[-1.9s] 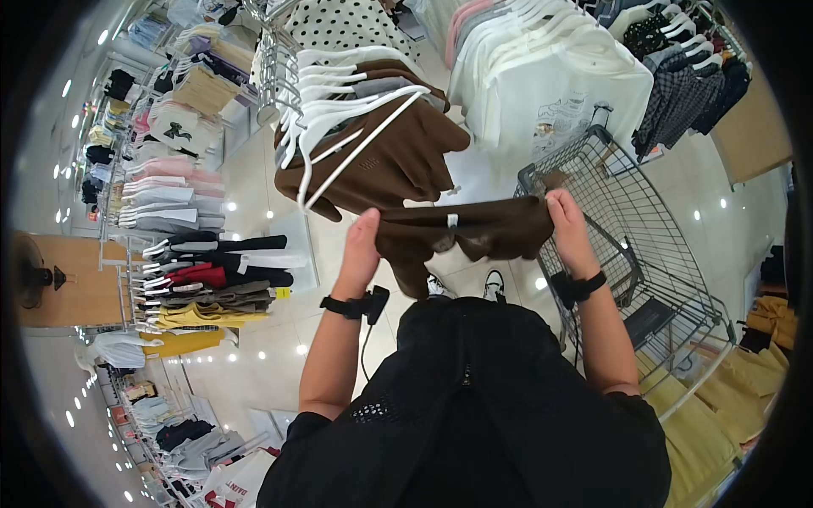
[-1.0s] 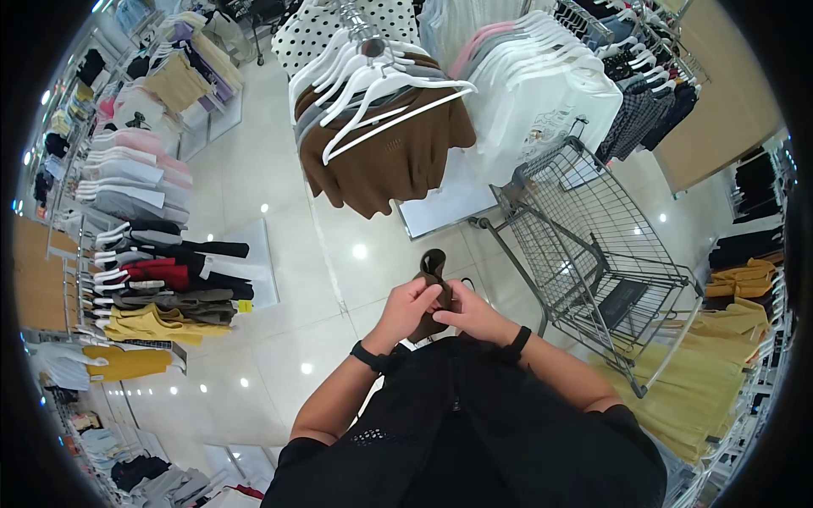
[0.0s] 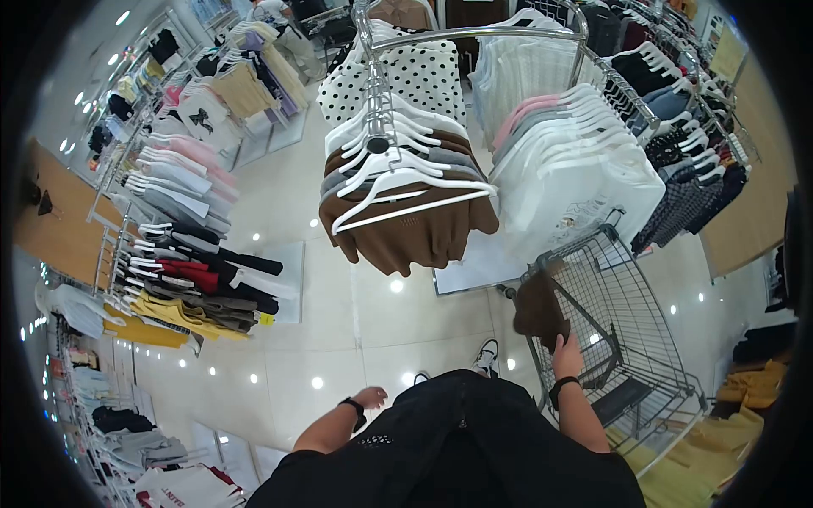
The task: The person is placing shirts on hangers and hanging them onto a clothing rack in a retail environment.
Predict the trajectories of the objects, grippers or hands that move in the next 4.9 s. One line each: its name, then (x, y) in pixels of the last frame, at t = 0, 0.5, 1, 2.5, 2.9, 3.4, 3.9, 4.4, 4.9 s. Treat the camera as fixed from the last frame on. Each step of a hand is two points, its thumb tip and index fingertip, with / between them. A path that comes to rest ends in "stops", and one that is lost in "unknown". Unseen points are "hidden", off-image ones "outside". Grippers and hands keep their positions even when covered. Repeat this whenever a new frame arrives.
brown knit shirt: (540, 309) (532, 328) stops
brown knit shirt: (409, 235) (409, 235) (407, 227) (393, 221) (412, 237) (392, 259) (454, 291) (562, 302) (539, 305)
left hand: (384, 396)/(389, 395) (328, 260)/(336, 263) (333, 204)/(334, 193) (321, 193)/(322, 191) (340, 197)/(341, 197) (336, 239)/(339, 242) (455, 276)/(457, 278) (523, 314)/(526, 306) (406, 399)/(405, 402)
right hand: (560, 336)/(568, 333) (540, 242)/(535, 244) (468, 173)/(466, 167) (481, 186)/(482, 183) (472, 230)/(473, 231) (437, 255)/(438, 254) (464, 283)/(466, 282) (608, 292)/(611, 292) (550, 325)/(562, 312)

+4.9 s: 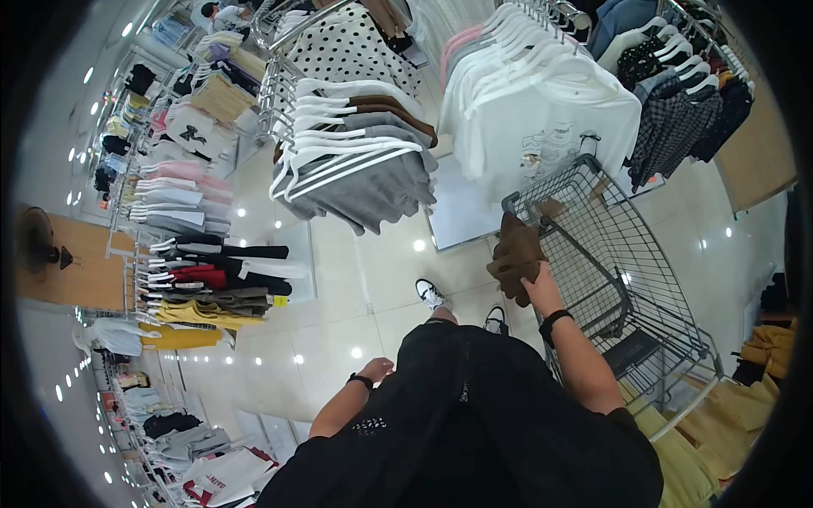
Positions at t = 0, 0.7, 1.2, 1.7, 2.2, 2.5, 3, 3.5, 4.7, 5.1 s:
bunch of white hangers: (337, 163) (337, 163) (337, 163) (337, 163) (337, 163) (337, 158) (334, 160) (398, 227) (448, 30) (443, 46)
left hand: (393, 361)/(394, 364) (396, 333)/(401, 335) (398, 354)/(401, 354) (402, 365)/(402, 364) (370, 306)/(368, 303) (302, 182)/(275, 165) (286, 165)/(279, 151) (352, 206)/(354, 190) (355, 290)/(356, 293) (364, 297)/(368, 299)
right hand: (522, 277)/(537, 260) (525, 278)/(538, 261) (526, 281)/(537, 260) (526, 278)/(537, 258) (525, 280)/(536, 262) (524, 281)/(537, 263) (525, 283)/(538, 266) (486, 245)/(497, 213) (429, 36)/(447, 27) (433, 53)/(452, 42)

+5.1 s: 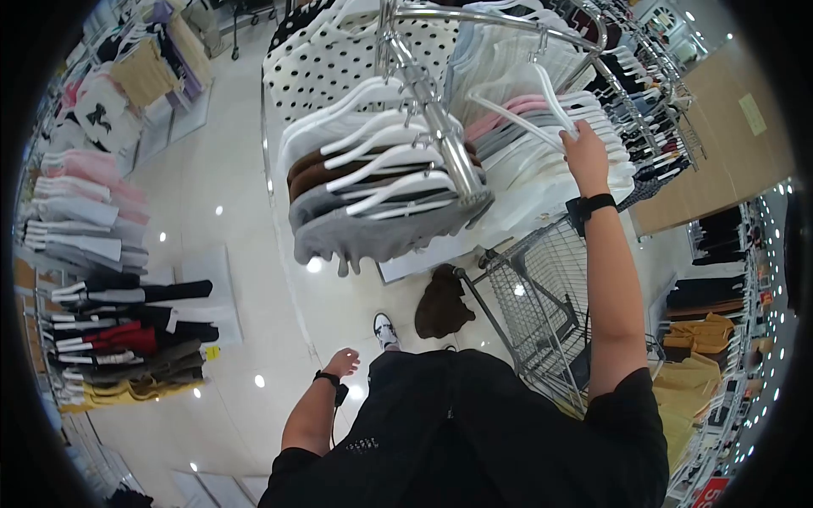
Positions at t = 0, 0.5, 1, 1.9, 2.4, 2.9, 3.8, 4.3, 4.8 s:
brown knit shirt: (442, 312) (442, 312) (442, 312) (425, 311) (506, 339) (607, 330) (608, 330) (642, 326) (626, 330)
brown knit shirt: (443, 292) (443, 292) (443, 292) (416, 301) (410, 357) (489, 319) (448, 335) (558, 299) (519, 287)
bunch of white hangers: (533, 108) hidden hidden hidden (510, 101) stops
left hand: (357, 351)/(358, 352) (421, 392)/(405, 381) (434, 432)/(404, 418) (401, 409)/(367, 400) (459, 362)/(454, 346) (506, 337)/(514, 326) (472, 338)/(477, 340) (608, 272)/(606, 276) (532, 317)/(538, 292)
right hand: (561, 130)/(575, 125) (506, 296)/(506, 294) (472, 360)/(473, 363) (429, 313)/(429, 306) (548, 364)/(542, 339) (631, 316)/(628, 310) (642, 315)/(637, 306) (663, 325)/(662, 316) (635, 327)/(633, 319)

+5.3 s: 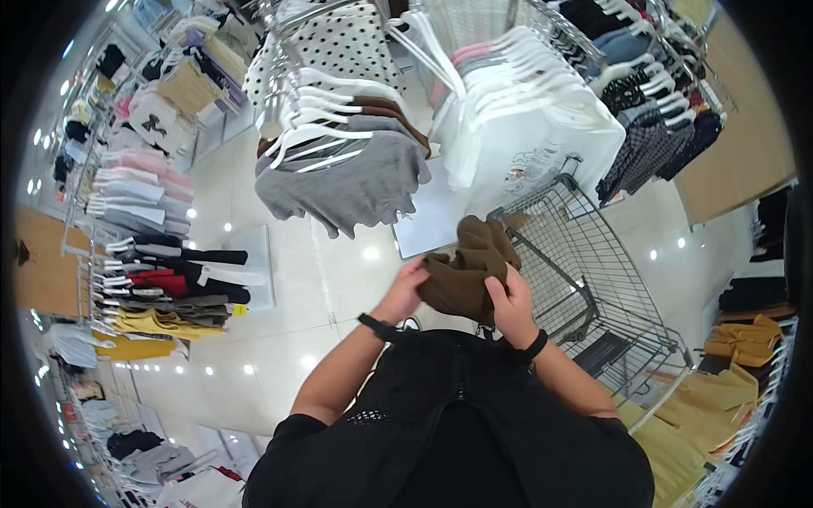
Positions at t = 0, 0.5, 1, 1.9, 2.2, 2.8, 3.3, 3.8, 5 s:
brown knit shirt: (460, 283) (380, 317) (409, 324) (462, 316) (467, 287) (458, 304) (496, 260) (488, 262) (488, 262)
left hand: (430, 266)/(442, 253) (351, 301)/(352, 288) (378, 324)/(395, 310) (451, 307)/(477, 290) (419, 291)/(423, 290) (462, 298)/(469, 289) (396, 332)/(396, 327) (364, 398)/(367, 399) (266, 180)/(265, 167)
right hand: (489, 276)/(483, 266) (409, 327)/(417, 324) (420, 337)/(412, 319) (487, 317)/(488, 306) (524, 282)/(517, 281) (462, 310)/(466, 293) (536, 258)/(549, 244) (518, 289)/(526, 279) (398, 133)/(392, 124)

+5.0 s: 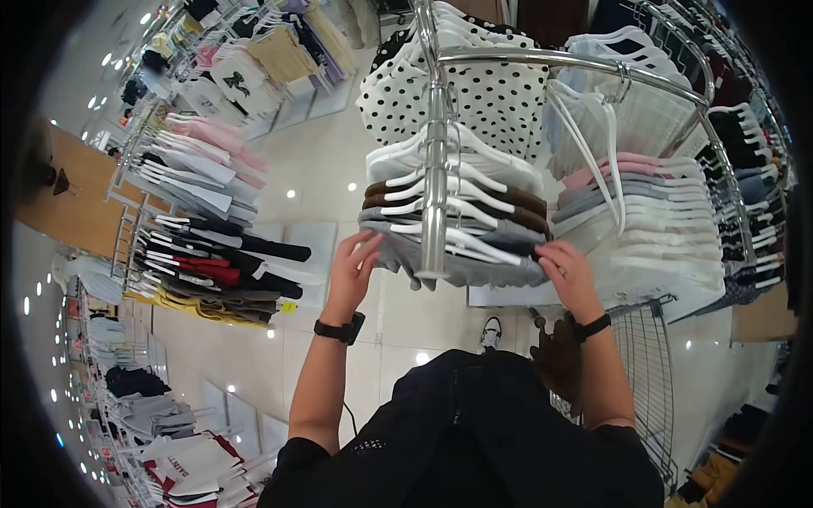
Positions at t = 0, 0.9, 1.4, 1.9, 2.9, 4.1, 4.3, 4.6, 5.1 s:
gray ruffled shirt: (457, 264) (455, 267) (453, 276) (452, 287) (421, 378) (555, 427) (555, 423) (560, 418) (556, 432)
left hand: (375, 252)/(377, 236) (373, 250)/(376, 245) (383, 258)/(385, 247) (380, 257)/(384, 252) (412, 366)/(415, 370) (426, 434)/(427, 434) (387, 449)/(387, 451) (389, 456)/(390, 451) (347, 375)/(349, 375)
right hand: (546, 258)/(543, 244) (539, 264)/(538, 254) (539, 272)/(537, 266) (526, 288)/(527, 282) (425, 382)/(430, 379) (565, 441)/(584, 427) (571, 435)/(584, 423) (570, 432)/(584, 421) (505, 431)/(513, 423)

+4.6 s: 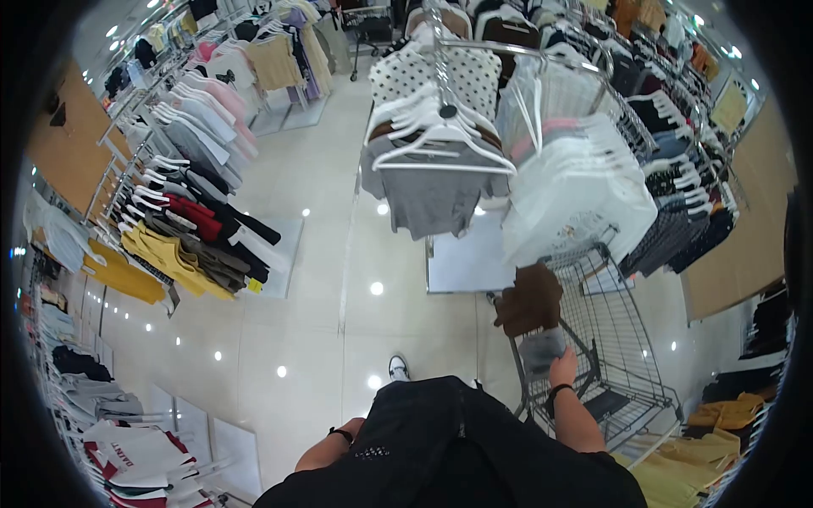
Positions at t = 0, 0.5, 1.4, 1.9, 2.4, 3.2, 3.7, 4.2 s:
gray ruffled shirt: (432, 193) (432, 193) (432, 193) (438, 200) (427, 217) (413, 275) (422, 339) (526, 365)
left hand: (371, 422)/(371, 419) (322, 335)/(324, 337) (366, 185)/(364, 179) (383, 159)/(383, 149) (380, 150)/(379, 149) (402, 242)/(399, 240) (382, 330)/(382, 329) (363, 374)/(367, 375)
right hand: (556, 362)/(566, 350) (493, 368)/(498, 361) (519, 152)/(515, 153) (504, 160)/(502, 157) (500, 198)/(500, 201) (434, 261)/(427, 254) (438, 345)/(437, 337) (567, 351)/(572, 343)

